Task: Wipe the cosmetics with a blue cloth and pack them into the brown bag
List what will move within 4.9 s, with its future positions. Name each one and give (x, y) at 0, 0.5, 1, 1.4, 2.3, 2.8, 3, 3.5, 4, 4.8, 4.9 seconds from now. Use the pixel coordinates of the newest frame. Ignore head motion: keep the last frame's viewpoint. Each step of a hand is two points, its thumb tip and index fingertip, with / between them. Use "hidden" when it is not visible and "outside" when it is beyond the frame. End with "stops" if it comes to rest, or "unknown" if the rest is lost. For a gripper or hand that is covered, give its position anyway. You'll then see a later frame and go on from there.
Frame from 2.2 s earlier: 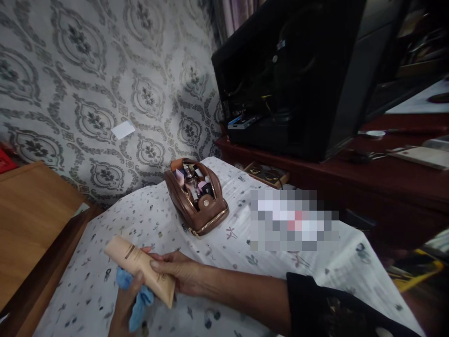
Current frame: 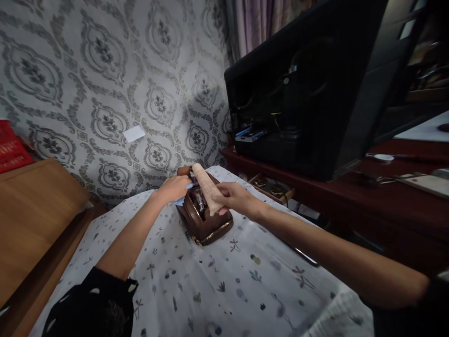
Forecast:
beige cosmetic tube: (208, 188) (194, 167) (198, 172) (194, 169) (192, 160) (189, 168) (192, 168) (192, 178) (193, 192) (194, 188) (195, 188)
blue cloth: (180, 200) (181, 192) (181, 191) (181, 192) (180, 196) (180, 195) (180, 195) (180, 194) (179, 195) (175, 193) (168, 191)
left hand: (187, 187)/(190, 189) (184, 187)/(187, 185) (184, 187)/(188, 185) (182, 188)/(186, 188) (182, 188)/(188, 186) (183, 188)/(187, 186) (182, 188)/(187, 186) (181, 188)/(186, 187) (180, 188)/(186, 186) (176, 181)/(179, 178) (167, 178)/(170, 178)
right hand: (207, 200)/(210, 195) (194, 183)/(198, 174) (191, 174)/(193, 173) (187, 164)/(194, 164) (184, 162)/(190, 153) (186, 176)/(188, 170) (188, 176)/(189, 169) (194, 182)/(186, 179) (187, 191)/(186, 186) (195, 185)/(197, 188) (198, 175)/(198, 178)

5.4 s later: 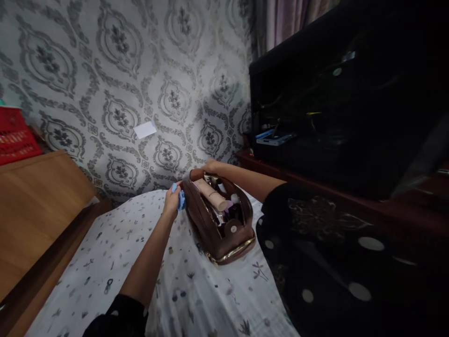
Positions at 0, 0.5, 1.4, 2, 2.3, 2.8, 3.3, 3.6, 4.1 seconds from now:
blue cloth: (180, 197) (181, 194) (189, 183) (190, 186) (189, 186) (193, 196) (190, 215) (204, 216) (209, 218)
left hand: (182, 184)/(184, 182) (181, 180)/(184, 180) (195, 181)/(198, 175) (195, 184)/(197, 177) (195, 185)/(197, 178) (199, 193)/(201, 184) (198, 206)/(198, 204) (223, 222)/(216, 202) (226, 222)/(218, 206)
right hand: (195, 163)/(197, 161) (194, 162)/(194, 161) (213, 186)/(207, 178) (214, 200)/(212, 182) (214, 201)/(212, 183) (223, 202)/(221, 185) (229, 210)/(224, 195) (230, 210)/(228, 191) (244, 194)/(229, 191)

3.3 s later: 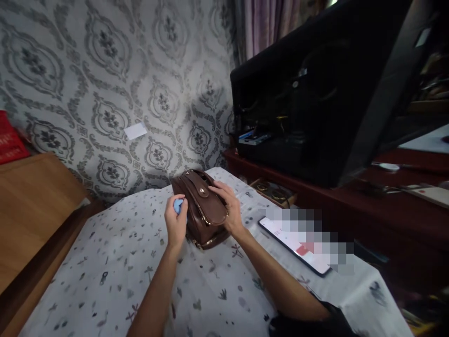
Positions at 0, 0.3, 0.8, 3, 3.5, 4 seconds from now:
blue cloth: (178, 206) (190, 206) (195, 208) hidden (173, 186) (172, 179)
left hand: (185, 198)/(186, 196) (206, 210)/(200, 194) (209, 211)/(203, 197) unknown
right hand: (212, 201)/(208, 188) (212, 200)/(211, 185) (223, 186)/(212, 185) (202, 205)/(205, 188) stops

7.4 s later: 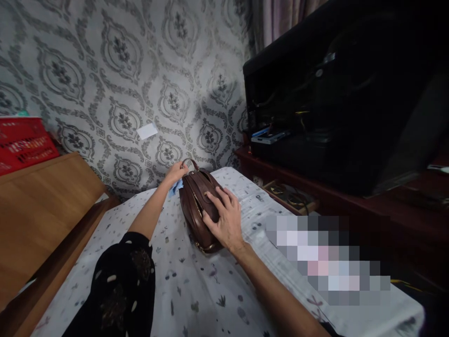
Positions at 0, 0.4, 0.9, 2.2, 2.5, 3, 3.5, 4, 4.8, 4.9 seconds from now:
blue cloth: (177, 188) (183, 182) (181, 184) (178, 190) (184, 188) (182, 188) (171, 197) (177, 198) (178, 203) (177, 204)

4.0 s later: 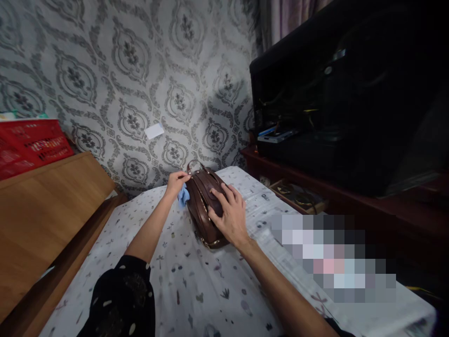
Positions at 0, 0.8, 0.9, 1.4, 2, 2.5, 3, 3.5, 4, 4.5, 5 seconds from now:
blue cloth: (183, 196) (184, 200) (183, 201) (192, 192) (193, 193) (182, 197) (184, 206) (189, 209) (191, 198) hidden hidden
left hand: (190, 176)/(189, 178) (194, 182)/(190, 183) (194, 182)/(191, 183) (210, 172)/(204, 174) (210, 173)/(204, 177) (200, 175)/(196, 179) (193, 180)/(190, 186) (198, 181)/(200, 179) (193, 194)/(195, 189) (218, 202)/(216, 194) (217, 201)/(215, 193)
right hand: (211, 206)/(211, 190) (210, 206)/(211, 191) (210, 206)/(211, 191) (210, 207)/(211, 192) (208, 204)/(210, 189) (206, 202)/(209, 186) (211, 211)/(213, 194) (222, 211)/(226, 197) (227, 209)/(232, 194) (227, 209)/(228, 193) (221, 211)/(229, 192)

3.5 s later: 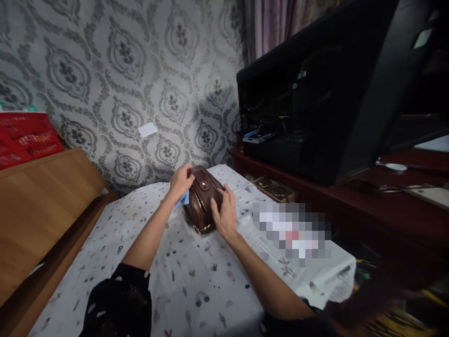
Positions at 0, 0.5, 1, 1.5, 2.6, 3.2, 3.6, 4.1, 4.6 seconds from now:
blue cloth: (184, 199) (185, 189) hidden hidden hidden hidden (191, 185) (192, 188) (192, 192)
left hand: (191, 175)/(194, 173) (188, 185)/(189, 181) (209, 192)/(208, 185) (208, 191)/(206, 184) (210, 195)/(205, 181) (209, 194)/(205, 180) (205, 189)/(204, 179) (204, 169)/(204, 169) (202, 169)/(203, 173)
right hand: (213, 199)/(216, 188) (217, 198)/(221, 186) (217, 198)/(218, 185) (212, 200)/(219, 184) (218, 198)/(217, 184) (212, 203)/(219, 185) (207, 205)/(214, 187) stops

